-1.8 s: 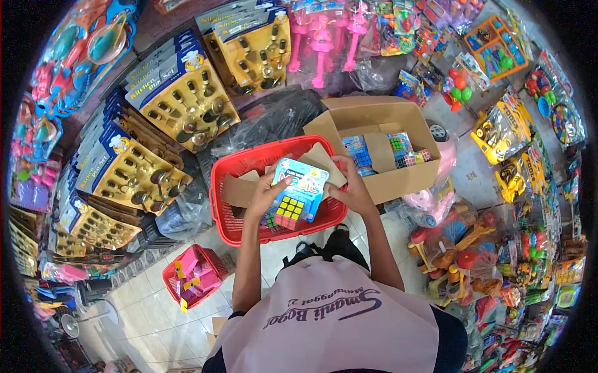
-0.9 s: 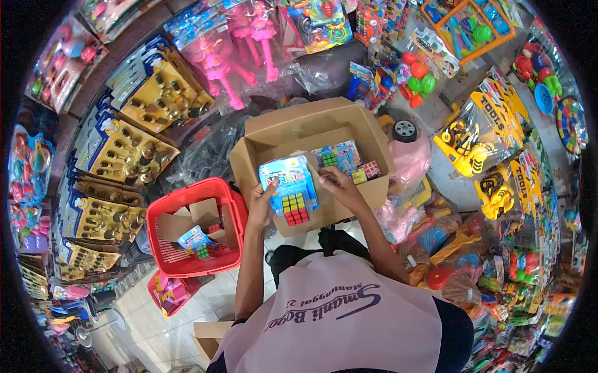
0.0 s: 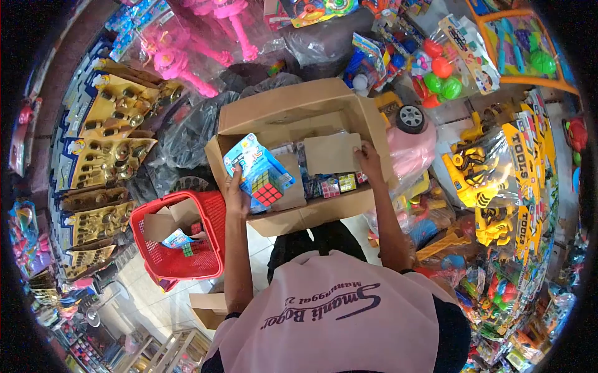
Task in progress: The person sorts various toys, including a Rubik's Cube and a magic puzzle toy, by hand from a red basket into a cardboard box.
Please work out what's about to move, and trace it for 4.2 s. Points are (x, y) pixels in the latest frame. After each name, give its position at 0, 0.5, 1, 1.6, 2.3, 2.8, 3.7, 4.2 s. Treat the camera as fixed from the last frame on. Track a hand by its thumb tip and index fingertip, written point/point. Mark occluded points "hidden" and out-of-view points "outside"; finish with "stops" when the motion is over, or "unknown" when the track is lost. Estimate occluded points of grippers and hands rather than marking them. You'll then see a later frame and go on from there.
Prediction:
puzzle cube pack with red and yellow faces: (259, 173) (258, 166) (260, 157) (298, 162) (337, 154) (321, 159) stops
left hand: (237, 167)/(245, 160) (236, 160)/(243, 154) (238, 154)/(244, 148) (281, 153)/(282, 144) (276, 166)/(275, 156) (301, 174)/(304, 162) (302, 217)/(303, 209) (274, 248)/(275, 247)
right hand: (355, 149)/(356, 144) (330, 158)/(346, 145) (334, 152)/(344, 138) (311, 191)/(308, 160) (352, 166)/(344, 152) (335, 168)/(327, 152) (351, 183)/(356, 175) (328, 234)/(332, 230)

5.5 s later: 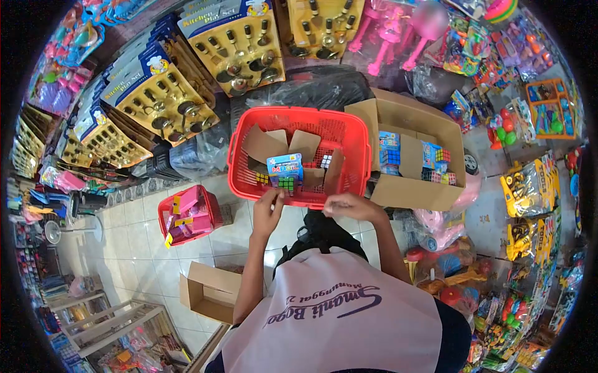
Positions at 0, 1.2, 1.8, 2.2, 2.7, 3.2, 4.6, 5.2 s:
puzzle cube pack with green and white faces: (285, 173) (252, 146) (230, 151) (232, 151) (261, 143) (300, 141) (407, 142) (387, 98)
brown-backed puzzle cube pack with red face: hidden hidden (274, 147) (274, 161) (287, 141) (319, 155) (430, 143) (424, 103)
left hand: (284, 196)/(283, 192) (242, 146)/(243, 144) (213, 144)/(217, 142) (214, 141)/(221, 139) (245, 128)/(253, 127) (289, 121)/(297, 121) (403, 122)/(406, 124) (379, 83)/(382, 85)
right hand: (328, 210)/(327, 214) (283, 140)/(279, 138) (269, 169)/(276, 142) (279, 155)/(279, 145) (291, 150)/(291, 146) (329, 155)/(326, 146) (435, 146)/(423, 138) (433, 109)/(433, 103)

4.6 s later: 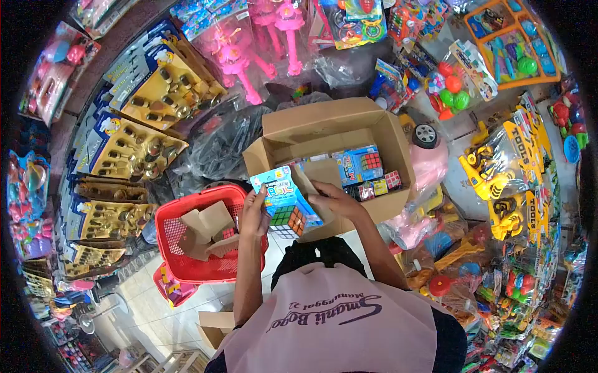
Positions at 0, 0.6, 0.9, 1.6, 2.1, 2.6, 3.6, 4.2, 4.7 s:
puzzle cube pack with green and white faces: (282, 200) (245, 155) (232, 157) (241, 156) (240, 159) (269, 143) (303, 129) (289, 146) (282, 142)
brown-backed puzzle cube pack with red face: (306, 194) (285, 145) (286, 135) (287, 146) (283, 150) hidden hidden hidden hidden
left hand: (262, 187)/(271, 184) (226, 150)/(234, 146) (211, 158)/(219, 154) (222, 157)/(229, 153) (220, 159)/(226, 155) (252, 136)/(258, 133) (281, 155)/(279, 141) (288, 171)/(286, 169) (280, 160)/(280, 155)
right hand: (310, 201)/(301, 187) (300, 145)/(300, 135) (297, 141)/(297, 134) (298, 149)/(295, 144) (294, 157)/(291, 149) (281, 144)/(279, 140) (314, 125)/(313, 124) (298, 146)/(298, 141) (288, 140)/(293, 138)

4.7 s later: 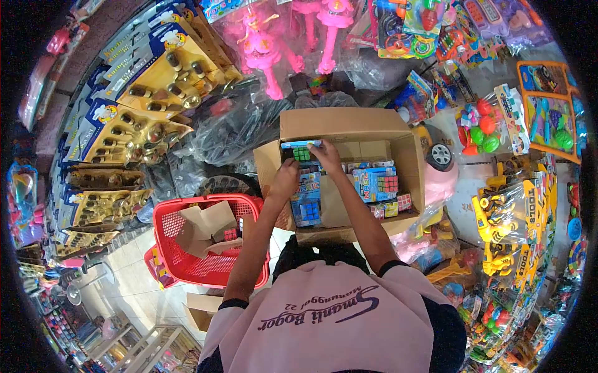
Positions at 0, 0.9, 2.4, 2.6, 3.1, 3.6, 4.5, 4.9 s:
brown-backed puzzle cube pack with green face: hidden hidden (226, 247) (226, 247) (226, 247) (226, 247) (218, 254) (199, 250)
left hand: (296, 170)/(298, 164) (299, 171)/(297, 157) (317, 251)/(316, 244) (304, 277)/(307, 272) (261, 287)/(261, 286) (210, 308)/(212, 303) (201, 250)/(203, 240) (190, 252)/(196, 244)
right hand: (308, 149)/(312, 146) (311, 160)/(313, 147) (336, 203)/(337, 196) (333, 247)/(334, 245) (280, 280)/(283, 276) (236, 309)/(239, 308) (224, 245)/(223, 235) (206, 246)/(209, 238)

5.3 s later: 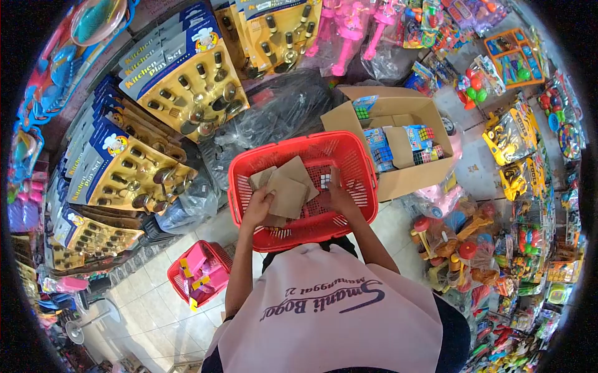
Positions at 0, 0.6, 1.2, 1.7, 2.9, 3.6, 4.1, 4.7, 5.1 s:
puzzle cube pack with green, white and yellow faces: (331, 181) (319, 173) (284, 175) (291, 181) (439, 158) (422, 132) (417, 97) (420, 103) (411, 100)
brown-backed puzzle cube pack with green face: (286, 195) (284, 192) (276, 195) (277, 196) (426, 167) (406, 121) (376, 97) (380, 101) (382, 102)
left hand: (274, 194)/(276, 185) (271, 190)/(275, 175) (274, 184)/(271, 171) (274, 189)/(260, 157) (429, 160)/(425, 149) (406, 116)/(403, 114) (367, 93)/(362, 93) (371, 97)/(364, 95) (372, 98)/(366, 97)
right hand: (325, 194)/(329, 178) (321, 193)/(322, 181) (295, 209)/(294, 199) (304, 198)/(310, 174) (441, 154)/(450, 134) (429, 127)/(430, 127) (428, 102)/(427, 98) (422, 104)/(418, 90) (420, 102)/(416, 94)

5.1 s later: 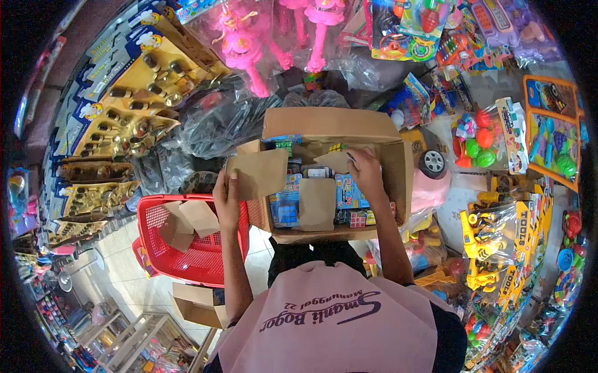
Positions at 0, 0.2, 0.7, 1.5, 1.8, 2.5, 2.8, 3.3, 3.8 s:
puzzle cube pack with green, white and yellow faces: (336, 157) (333, 150) (316, 154) (313, 151) hidden hidden hidden hidden hidden
brown-backed puzzle cube pack with green face: (258, 173) (257, 175) (262, 177) (272, 165) (294, 147) (322, 151) (318, 150) (317, 146) (311, 144)
left hand: (233, 175)/(236, 166) (232, 176)/(234, 166) (238, 176)/(240, 166) (254, 167)/(253, 153) (286, 152)/(276, 121) (301, 163)/(299, 153) (302, 169)/(305, 162) (300, 165)/(302, 160) (301, 160)/(301, 154)
right hand: (350, 163)/(347, 149) (336, 163)/(330, 150) (312, 166)/(306, 160) (319, 151)/(320, 142) (303, 172)/(306, 142) (339, 153)/(333, 143) (331, 151)/(325, 144) (327, 149)/(336, 139) (315, 150)/(324, 148)

